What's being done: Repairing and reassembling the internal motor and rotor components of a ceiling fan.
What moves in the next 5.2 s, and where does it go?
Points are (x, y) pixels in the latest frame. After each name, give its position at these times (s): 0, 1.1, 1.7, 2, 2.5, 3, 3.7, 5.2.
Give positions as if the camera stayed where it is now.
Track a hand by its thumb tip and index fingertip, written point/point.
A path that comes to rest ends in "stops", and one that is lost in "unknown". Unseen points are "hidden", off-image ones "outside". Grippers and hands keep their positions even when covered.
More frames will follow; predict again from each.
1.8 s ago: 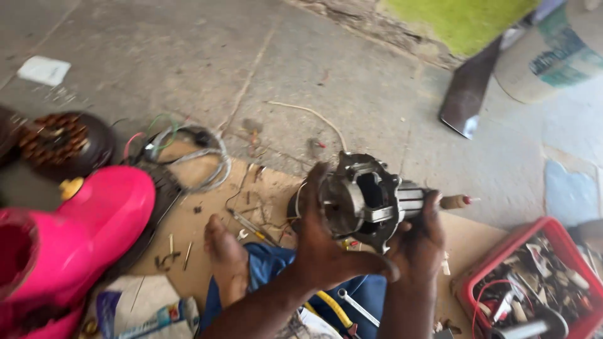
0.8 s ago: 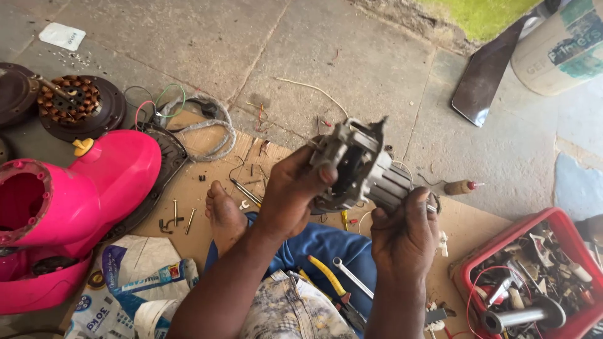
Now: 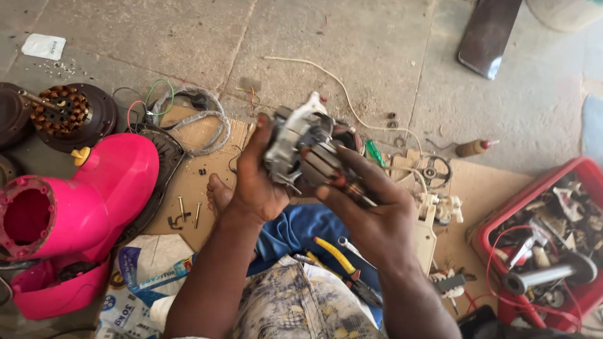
motor rotor with black fan: (322, 165) (312, 171) (318, 170) (310, 176) (306, 185) (311, 185) (328, 187) (329, 184)
silver metal motor end housing: (294, 141) (266, 149) (263, 153) (261, 152) (264, 152) (266, 147) (290, 156) (333, 195)
left hand: (265, 122)/(309, 112) (220, 138)/(273, 127) (218, 141)/(272, 118) (218, 155)/(268, 117) (223, 152)/(289, 129) (231, 151)/(287, 123) (255, 151)/(291, 128) (356, 222)/(334, 152)
right hand: (327, 192)/(344, 148) (310, 199)/(328, 152) (337, 177)/(331, 155) (334, 189)/(325, 162) (325, 202)/(319, 168) (324, 211)/(328, 170) (346, 205)/(342, 173) (314, 234)/(320, 211)

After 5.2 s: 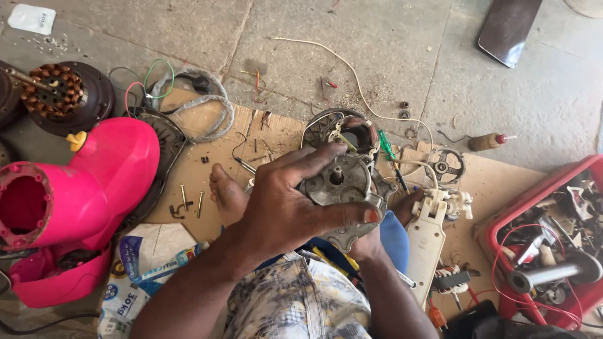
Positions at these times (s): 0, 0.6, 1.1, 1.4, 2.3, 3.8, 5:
motor rotor with black fan: (337, 177) (344, 207) (334, 205) (328, 203) (297, 203) (278, 195) (281, 197)
silver metal motor end housing: (341, 193) (335, 187) (314, 173) (310, 178) (283, 157) (262, 159) (263, 168)
left hand: (365, 223)/(342, 146) (347, 195)/(338, 154) (317, 156)/(325, 150) (311, 164)/(321, 159) (271, 121)/(291, 136) (238, 128)/(255, 130) (232, 142)/(248, 144)
right hand: (322, 229)/(328, 206) (319, 229)/(324, 201) (308, 215)/(310, 198) (306, 219)/(308, 200) (276, 224)/(282, 207) (261, 218)/(269, 194) (276, 216)/(278, 189)

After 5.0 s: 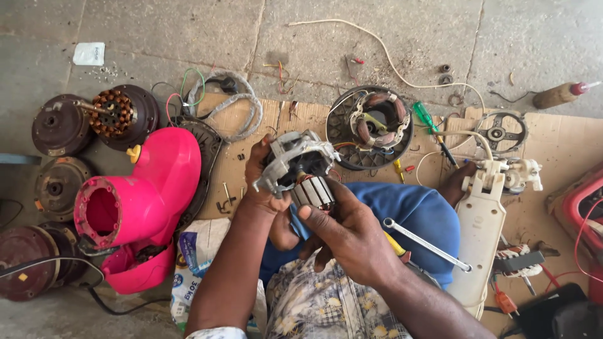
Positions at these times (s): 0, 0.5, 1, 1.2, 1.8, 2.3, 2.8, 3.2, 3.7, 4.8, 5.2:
motor rotor with black fan: (312, 191) (311, 201) (291, 214) (270, 224) (256, 217) (256, 209) (256, 205) (260, 201) (259, 205) (326, 226) (337, 229)
silver metal motor end housing: (296, 160) (294, 167) (274, 190) (254, 207) (250, 200) (251, 194) (248, 192) (256, 185) (264, 182) (243, 197) (229, 188)
left hand: (263, 139)/(277, 138) (264, 149)/(285, 146) (257, 168)/(274, 173) (241, 186)/(257, 191) (245, 174)/(251, 191) (246, 168)/(253, 181) (250, 164)/(253, 175) (254, 164)/(252, 176) (252, 160)/(244, 171) (230, 165)/(243, 175) (208, 155)/(235, 163)
right hand: (305, 213)/(309, 181) (312, 221)/(310, 189) (279, 235)/(279, 221) (260, 239)/(262, 229) (249, 216)/(256, 228) (249, 205)/(253, 216) (254, 197)/(256, 206) (261, 185)/(255, 199) (259, 192)/(256, 206) (334, 227)/(317, 205) (333, 248)/(326, 213)

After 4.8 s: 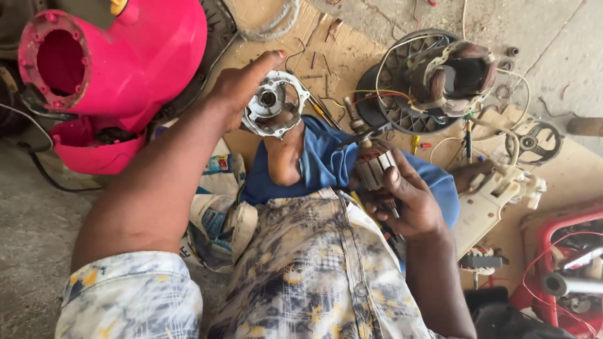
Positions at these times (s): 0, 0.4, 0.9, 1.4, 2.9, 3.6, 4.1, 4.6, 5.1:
motor rotor with black fan: (375, 169) (375, 177) (383, 185) (420, 201) (340, 145) (341, 155) (326, 160) (311, 148) (327, 150)
silver metal motor end housing: (273, 104) (267, 83) (274, 39) (301, 67) (304, 90) stops
yellow-handled pliers: (396, 201) (396, 201) (396, 201) (396, 201) (396, 201) (396, 201) (439, 208) (485, 215) (535, 223)
left hand: (276, 54)/(277, 78) (263, 25)/(279, 56) outside (277, 39)/(303, 37) (352, 170)/(354, 148) (358, 185)/(355, 146) (342, 190)/(344, 159) (338, 187)/(334, 151) (353, 187)/(353, 146)
right hand: (391, 172)/(367, 143) (365, 195)/(365, 157) (364, 211)/(370, 167) (423, 227)/(401, 183) (446, 271)/(446, 264) unknown

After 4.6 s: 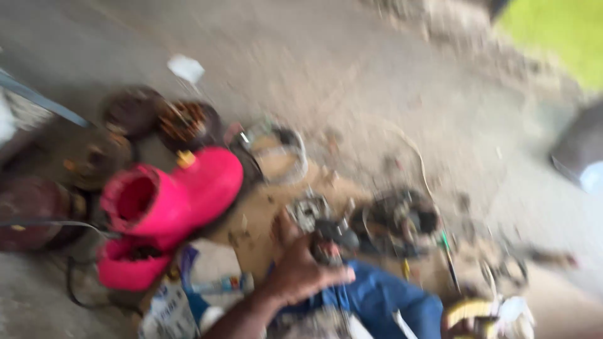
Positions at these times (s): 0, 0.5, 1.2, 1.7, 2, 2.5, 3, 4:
motor rotor with black fan: (328, 249) (339, 250) (332, 248) (338, 249) (334, 248) (319, 239) (303, 228) (276, 226)
yellow-handled pliers: (467, 328) (520, 323) (423, 297) (384, 284) (385, 280) (391, 247) (362, 240) (361, 256)
left hand: (349, 279)/(345, 252) (361, 279)/(358, 249) (343, 269)/(339, 246) (342, 268)/(346, 243) (337, 264)/(338, 250) (354, 282)/(334, 227) (323, 257)/(310, 218) (285, 238)/(277, 222)

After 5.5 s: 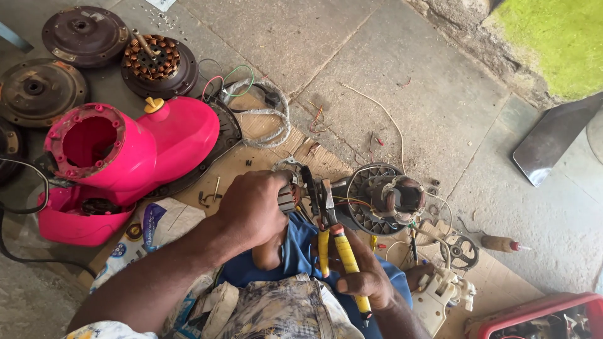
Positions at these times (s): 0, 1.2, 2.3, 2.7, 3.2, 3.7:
motor rotor with black fan: (285, 197) (263, 187) (252, 190) (255, 197) (258, 203) (256, 207)
yellow-handled pliers: (334, 231) (305, 222) (291, 218) (289, 226) (290, 234) (292, 238)
left hand: (279, 212)/(282, 194) (257, 198)/(253, 186) (246, 194)/(243, 183) (251, 209)/(248, 187) (249, 210)/(250, 197) (244, 211)/(245, 205)
right hand: (344, 286)/(323, 226) (302, 256)/(294, 235) (280, 252)/(280, 226) (287, 264)/(287, 236) (289, 267)/(290, 235) (291, 267)/(290, 232)

